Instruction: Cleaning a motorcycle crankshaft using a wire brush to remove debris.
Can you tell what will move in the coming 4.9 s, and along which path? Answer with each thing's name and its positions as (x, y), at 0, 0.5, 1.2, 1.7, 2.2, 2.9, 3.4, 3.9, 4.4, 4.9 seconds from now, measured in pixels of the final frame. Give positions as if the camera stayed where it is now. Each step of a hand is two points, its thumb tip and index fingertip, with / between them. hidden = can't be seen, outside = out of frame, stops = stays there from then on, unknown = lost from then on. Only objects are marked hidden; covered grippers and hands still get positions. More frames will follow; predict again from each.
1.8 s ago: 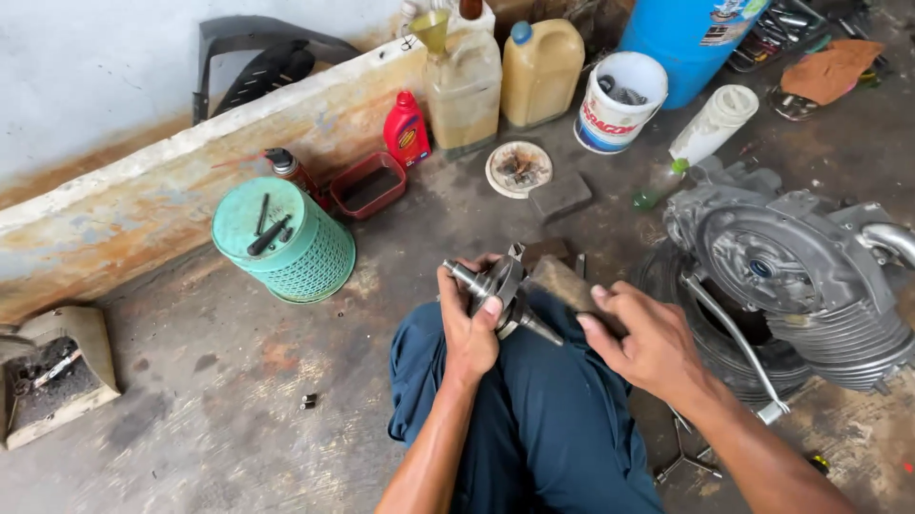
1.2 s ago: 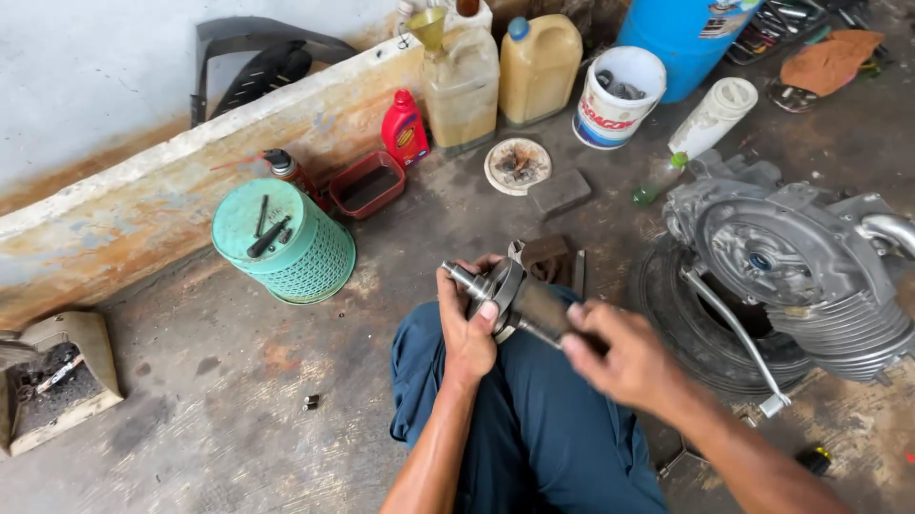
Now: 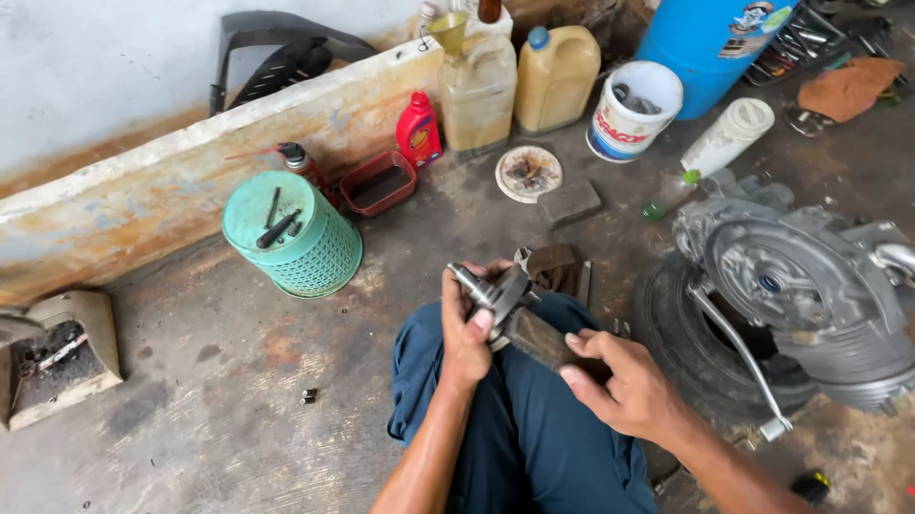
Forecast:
metal motorcycle crankshaft: (505, 300) (493, 318) (496, 311) (509, 295) (517, 296) (516, 302) (515, 301) (515, 295) (520, 302) (521, 302)
wooden-handled wire brush: (566, 357) (616, 323) (600, 305) (592, 299) (618, 288) (574, 297) (565, 272) (603, 265) (600, 261) (610, 256)
left hand: (486, 317)/(483, 269) (456, 333)/(472, 271) (466, 317)/(472, 272) (506, 286)/(489, 270) (513, 283)/(498, 273) (505, 277)/(495, 275) (499, 270)/(495, 274) (508, 271)/(493, 268) (518, 282)/(501, 273) (521, 281)/(504, 273)
right hand: (566, 372)/(574, 356) (617, 338)/(627, 297) (596, 326)/(602, 289) (581, 312)/(601, 301) (608, 293)/(626, 282) (566, 317)/(581, 297) (580, 281)/(573, 256) (602, 266)/(616, 249) (576, 268)/(606, 231) (579, 270)/(625, 219)

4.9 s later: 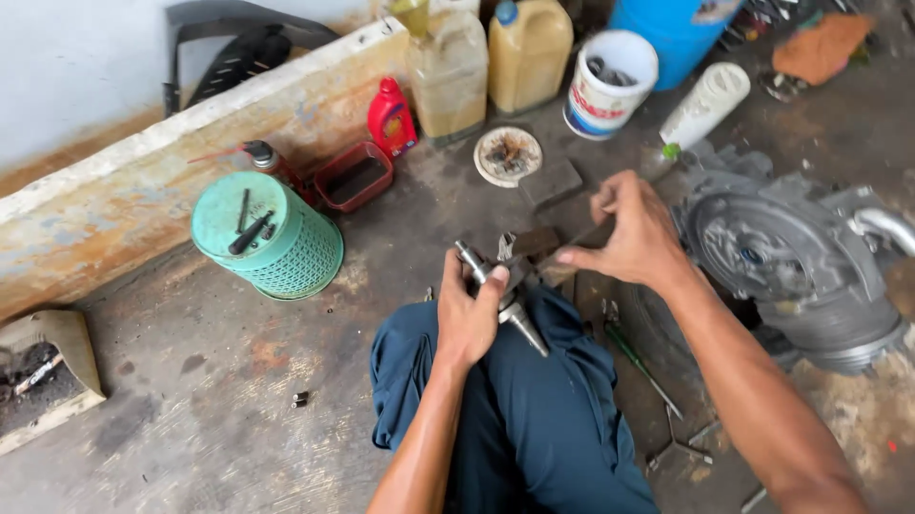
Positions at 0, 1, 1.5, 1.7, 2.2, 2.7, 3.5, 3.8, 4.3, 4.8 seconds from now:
wooden-handled wire brush: (593, 241) (595, 252) (595, 251) (588, 256) (596, 247) (591, 251) (618, 241) (633, 242) (610, 267) (587, 283)
left hand: (504, 271)/(487, 264) (506, 276)/(491, 265) (504, 277)/(488, 266) (506, 277)/(489, 265) (502, 275)/(487, 260) (504, 280)/(489, 264) (502, 280)/(487, 265) (501, 277)/(486, 262) (457, 312)/(475, 265) (453, 308)/(470, 263)
right hand: (563, 257)/(607, 203) (573, 258)/(610, 218) (567, 261)/(612, 216) (557, 276)/(605, 226) (561, 256)/(610, 215) (557, 264)/(604, 222) (577, 256)/(634, 211) (598, 244)/(655, 213) (609, 251)/(634, 235) (578, 269)/(599, 247)

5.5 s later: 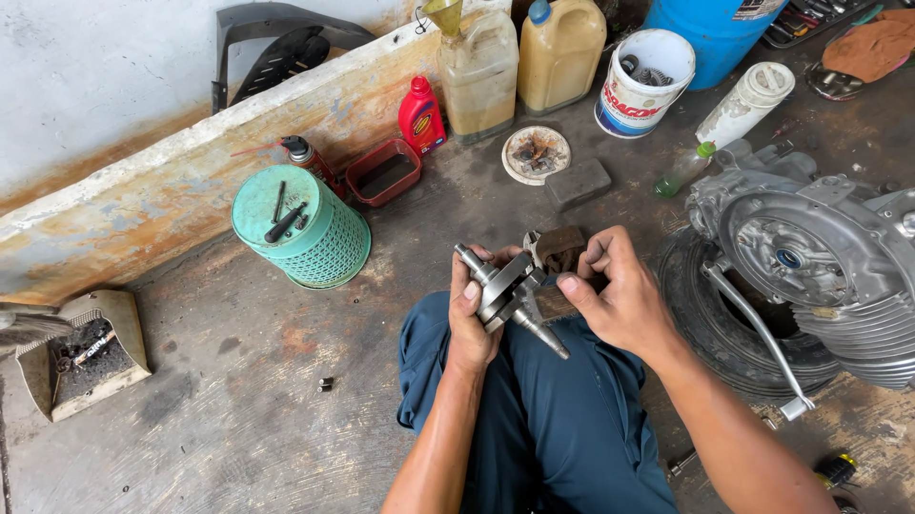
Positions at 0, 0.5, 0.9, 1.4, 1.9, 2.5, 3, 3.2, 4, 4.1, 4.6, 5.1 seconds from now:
metal motorcycle crankshaft: (509, 293) (517, 285) (519, 285) (517, 288) (515, 286) (533, 282) (530, 285) (531, 288) (523, 285) stops
wooden-handled wire brush: (579, 288) (562, 296) (572, 293) (589, 283) (587, 272) (605, 271) (569, 303) (567, 304) (594, 260) (600, 259) (600, 267) (585, 287)
left hand: (473, 288)/(486, 255) (495, 289)/(495, 258) (500, 289)/(499, 258) (508, 294)/(497, 263) (500, 281)/(492, 259) (526, 281)/(509, 255) (516, 272)/(526, 273) (514, 273)/(522, 275) (508, 279)/(520, 250) (508, 278)/(517, 247) (506, 271)/(512, 245) (511, 276)/(509, 252)
right hand: (568, 276)/(594, 257) (551, 284)/(582, 261) (562, 282)/(591, 260) (580, 268)/(614, 258) (576, 259)/(607, 247) (608, 251)/(628, 243) (565, 265)/(575, 250) (555, 281)/(567, 268) (588, 236)/(606, 222) (597, 234)/(617, 216) (602, 243)/(616, 230) (589, 259)/(604, 248)

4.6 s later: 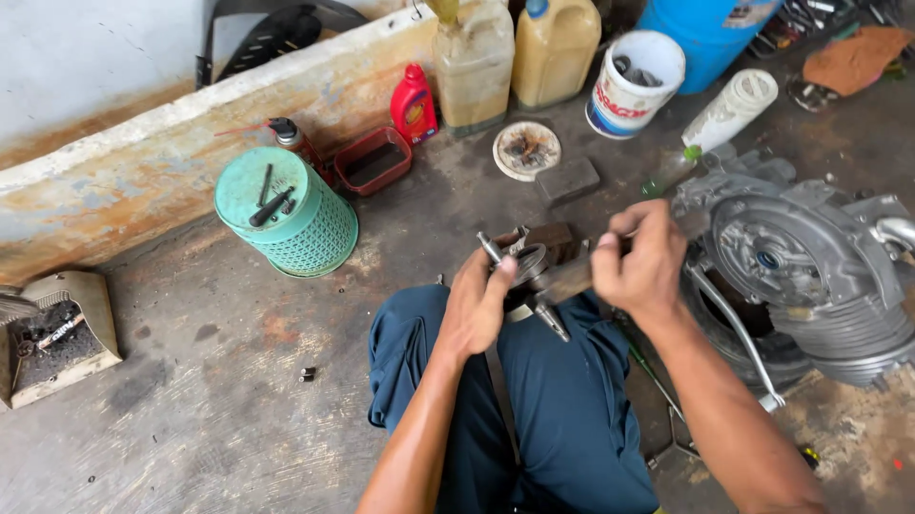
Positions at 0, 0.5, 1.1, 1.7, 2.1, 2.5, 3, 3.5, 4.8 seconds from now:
metal motorcycle crankshaft: (523, 278) (525, 284) (525, 285) (520, 286) (523, 298) (523, 304) (527, 297) (530, 304) (522, 301)
wooden-handled wire brush: (600, 263) (585, 282) (563, 296) (561, 300) (591, 288) (586, 296) (573, 313) (567, 331) (568, 305)
left hand: (508, 263)/(514, 237) (513, 268)/(510, 244) (509, 277)/(513, 258) (503, 282)/(506, 260) (504, 285)/(505, 262) (509, 292)/(509, 267) (512, 292)/(514, 270) (514, 299)/(516, 273) (503, 290)/(512, 269)
right hand: (604, 239)/(618, 225) (590, 254)/(605, 243) (564, 269)/(572, 253) (574, 264)/(576, 253) (598, 257)/(601, 253) (591, 263)/(593, 256) (580, 285)/(581, 273) (573, 299)/(575, 284) (584, 273)/(582, 267)

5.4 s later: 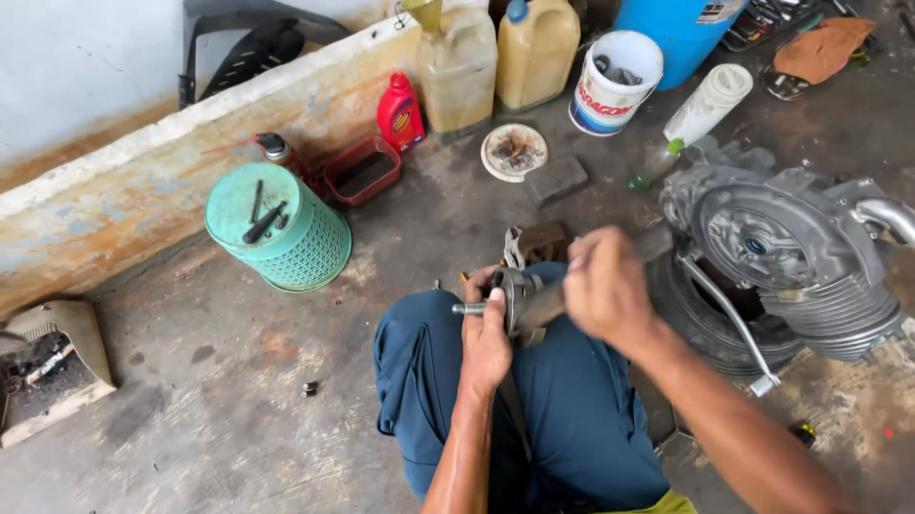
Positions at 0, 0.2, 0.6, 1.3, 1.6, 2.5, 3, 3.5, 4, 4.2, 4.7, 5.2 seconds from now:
metal motorcycle crankshaft: (515, 301) (513, 306) (512, 306) (509, 308) (513, 314) (494, 325) (494, 321) (495, 318) (511, 316) (508, 314) (499, 308) (494, 308)
wooden-handled wire brush: (575, 287) (579, 288) (574, 303) (576, 306) (631, 282) (626, 270) (623, 267) (614, 266) (577, 292) (571, 290) (552, 301) (546, 308)
left hand: (496, 292)/(500, 269) (497, 294)/(501, 270) (496, 296)/(495, 267) (496, 294)/(496, 265) (490, 302)/(494, 272) (465, 310)/(483, 275) (464, 306)/(481, 271) (466, 303)/(480, 273) (494, 307)/(488, 274) (483, 300)/(487, 277) stops
right hand: (579, 265)/(579, 250) (589, 259)/(586, 254) (585, 265)/(584, 256) (575, 274)/(579, 264) (646, 245)/(653, 237) (641, 244)/(639, 246) (645, 240)/(639, 242) (635, 241)/(630, 240) (580, 264)/(594, 240) (576, 262)/(585, 242) (560, 268)/(573, 242) (551, 276)/(563, 246)

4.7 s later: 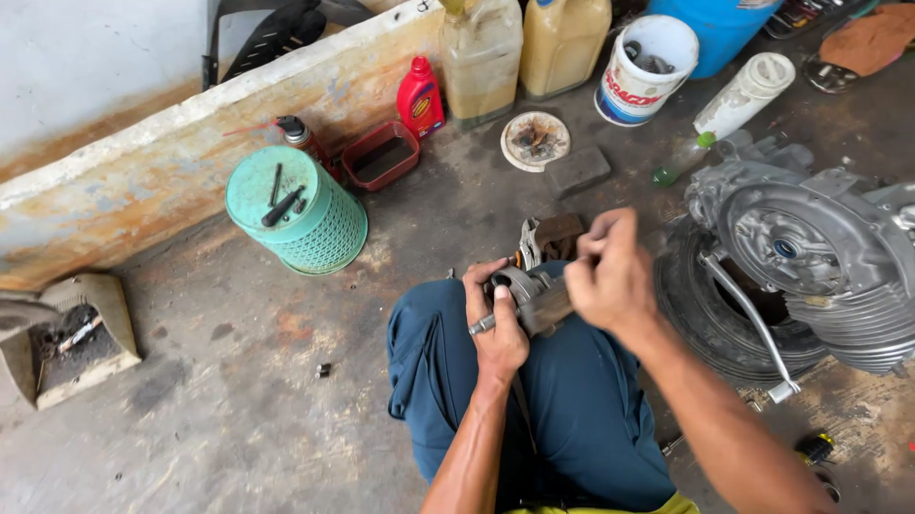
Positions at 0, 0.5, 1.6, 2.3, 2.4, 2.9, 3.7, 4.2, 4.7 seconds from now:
metal motorcycle crankshaft: (515, 297) (510, 297) (515, 303) (522, 311) (520, 311) (517, 322) (531, 325) (518, 324) (486, 309)
wooden-handled wire brush: (569, 293) (562, 300) (577, 288) (628, 283) (626, 284) (621, 299) (632, 333) (629, 336) (653, 267)
left hand: (501, 288)/(508, 266) (496, 290)/(504, 267) (494, 288)/(503, 271) (495, 294)/(511, 272) (496, 294)/(511, 273) (493, 297)/(516, 271) (511, 306)/(519, 276) (491, 303)/(494, 269) (457, 289)/(480, 258)
right hand: (580, 260)/(595, 235) (570, 267)/(584, 238) (591, 261)/(611, 242) (650, 254)/(668, 241) (648, 255)/(661, 243) (626, 263)/(641, 246) (614, 322)/(572, 300) (606, 323)/(574, 308) (660, 213)/(662, 226)

